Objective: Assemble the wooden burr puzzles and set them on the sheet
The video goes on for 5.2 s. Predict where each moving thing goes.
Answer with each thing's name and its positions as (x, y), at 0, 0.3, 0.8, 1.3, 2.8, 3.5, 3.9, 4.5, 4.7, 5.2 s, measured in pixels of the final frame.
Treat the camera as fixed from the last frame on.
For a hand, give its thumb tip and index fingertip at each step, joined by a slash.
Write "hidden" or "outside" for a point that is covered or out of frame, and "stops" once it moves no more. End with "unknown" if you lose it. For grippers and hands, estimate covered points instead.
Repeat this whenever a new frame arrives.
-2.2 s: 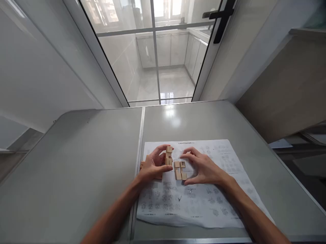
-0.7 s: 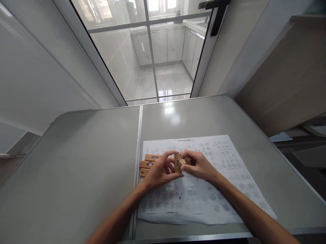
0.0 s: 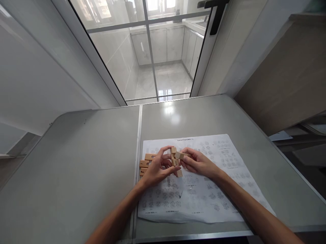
interlocking wooden block burr puzzle: (176, 161) (176, 161) (176, 160) (177, 161) (176, 162) (176, 163) (176, 164) (176, 164) (176, 164) (176, 167)
left hand: (182, 168)/(174, 149) (182, 169)/(175, 149) (181, 167)/(174, 149) (183, 173)/(176, 150) (183, 176)/(177, 153) (183, 178)/(177, 156) (184, 179)/(179, 156) (174, 159)/(178, 156) (174, 160)/(177, 158) (175, 161)/(179, 162)
right hand: (182, 157)/(182, 161) (179, 160)/(181, 164) (183, 155)/(177, 156) (183, 159)/(182, 159) (182, 158)/(181, 159) (181, 160)/(181, 161) (181, 157)/(180, 159) (180, 161)/(179, 158) (180, 161)/(179, 160) (180, 163)/(178, 164)

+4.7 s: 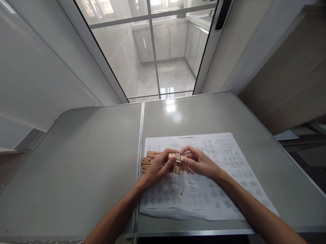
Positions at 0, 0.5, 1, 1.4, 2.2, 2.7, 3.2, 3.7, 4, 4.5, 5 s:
interlocking wooden block burr puzzle: (177, 161) (178, 165) (179, 164) (179, 159) (172, 153) (174, 153) (176, 156) (179, 158) (179, 159) stops
left hand: (176, 157)/(179, 155) (177, 158)/(180, 159) (176, 157)/(179, 157) (185, 175)/(180, 152) (176, 159)/(172, 145) (177, 164)/(172, 144) (181, 168)/(175, 145) (184, 171)/(179, 148) (185, 173)/(180, 150) (185, 172)/(180, 153) (181, 170)/(178, 156)
right hand: (182, 158)/(181, 158) (181, 160)/(180, 161) (182, 157)/(180, 160) (184, 152)/(182, 158) (178, 177)/(173, 156) (181, 171)/(175, 150) (184, 173)/(175, 155) (185, 171)/(178, 153) (185, 170)/(178, 155) (183, 169)/(176, 153) (183, 166)/(177, 155)

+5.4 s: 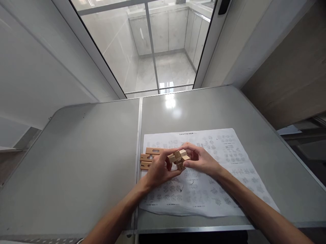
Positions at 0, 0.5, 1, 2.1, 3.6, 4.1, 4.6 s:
interlocking wooden block burr puzzle: (179, 159) (177, 157) (179, 158) (178, 158) (218, 129) (224, 133) (224, 133)
flat wooden slat with closed slot: (155, 151) (155, 151) (155, 151) (155, 151) (155, 151) (155, 151) (160, 155)
flat notched wooden slat: (146, 165) (146, 165) (146, 165) (146, 165) (146, 165) (146, 165) (158, 171)
flat notched wooden slat: (148, 158) (148, 158) (148, 158) (148, 158) (148, 158) (148, 158) (158, 165)
left hand: (181, 169)/(177, 153) (181, 168)/(176, 151) (183, 169)/(179, 152) (186, 176)/(179, 154) (177, 156)/(174, 145) (177, 156)/(177, 150) (166, 163)/(164, 146)
right hand: (181, 165)/(177, 153) (183, 160)/(175, 151) (182, 163)/(176, 154) (181, 157)/(190, 163) (216, 126)/(214, 128) (208, 129)/(205, 132) (190, 144)/(190, 147)

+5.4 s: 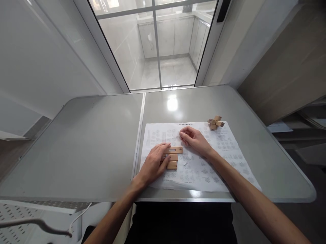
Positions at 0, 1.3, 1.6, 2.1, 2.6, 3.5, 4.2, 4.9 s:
flat wooden slat with closed slot: (173, 150) (160, 132) (160, 131) (159, 129) (159, 129) (165, 131) (164, 128) (164, 126)
flat notched wooden slat: (170, 166) (165, 166) (164, 166) (163, 159) (163, 158) (170, 134) (173, 131) (173, 131)
flat notched wooden slat: (171, 158) (161, 135) stops
left hand: (169, 156)/(173, 145) (160, 132)/(162, 134) (160, 132)/(162, 133) (157, 129)/(161, 131) (156, 129)/(161, 131) (160, 135)/(165, 133) (164, 139)/(165, 126) (164, 140)/(165, 125)
right hand: (179, 133)/(181, 136) (169, 158)/(171, 152) (169, 167)/(169, 160) (167, 161)/(165, 157) (167, 157)/(168, 156) (175, 134)/(173, 133) (177, 130)/(176, 136) (179, 129)/(176, 136)

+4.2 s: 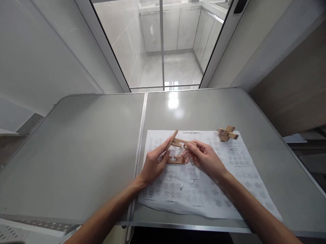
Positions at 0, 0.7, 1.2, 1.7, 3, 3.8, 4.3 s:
flat wooden slat with closed slot: (171, 140) (171, 139) (172, 139) (172, 140) (172, 141) (179, 148) (181, 147)
flat notched wooden slat: (181, 144) (181, 143) (181, 142) (181, 145) (180, 147) (174, 147) (176, 145)
left hand: (170, 152)/(172, 137) (170, 153)/(172, 136) (171, 155)/(172, 137) (171, 154)/(172, 138) (169, 153)/(172, 137) (174, 159)/(180, 143) (173, 159)/(181, 146)
right hand: (187, 143)/(183, 148) (188, 142)/(184, 148) (188, 142)/(183, 147) (187, 145)/(184, 152) (184, 149)/(179, 154) (181, 150)/(180, 161) (181, 151)/(179, 158)

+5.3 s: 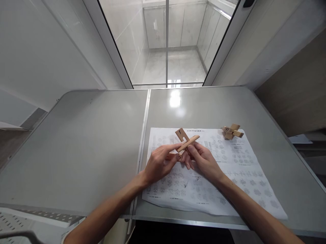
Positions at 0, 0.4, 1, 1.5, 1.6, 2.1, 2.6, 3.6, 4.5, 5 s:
flat wooden slat with closed slot: (188, 143) (191, 140) (193, 139) (193, 139) (193, 139) (191, 140) (193, 139) (190, 145) (179, 163) (180, 153)
flat notched wooden slat: (184, 138) (189, 135) (191, 133) (191, 134) (190, 134) (189, 134) (187, 135) (185, 139) (184, 153) (184, 147)
flat notched wooden slat: (177, 158) (177, 157) (175, 151) (161, 139) (162, 137) (172, 140) (178, 144) (181, 149) (188, 161) (188, 153)
left hand: (177, 155)/(182, 145) (178, 157)/(175, 153) (176, 154)/(177, 147) (163, 138)/(162, 139) (159, 135)/(158, 138) (168, 143)/(169, 144) (172, 146)/(174, 148) (173, 150)/(174, 150) (179, 154)/(179, 159) (175, 146)/(179, 150)
right hand: (188, 145)/(183, 151) (191, 142)/(187, 148) (193, 141)/(187, 146) (193, 141)/(186, 146) (193, 141)/(187, 147) (192, 142)/(185, 147) (191, 142)/(186, 149) (190, 152)/(189, 162) (182, 176)/(182, 187) (183, 167)/(180, 177)

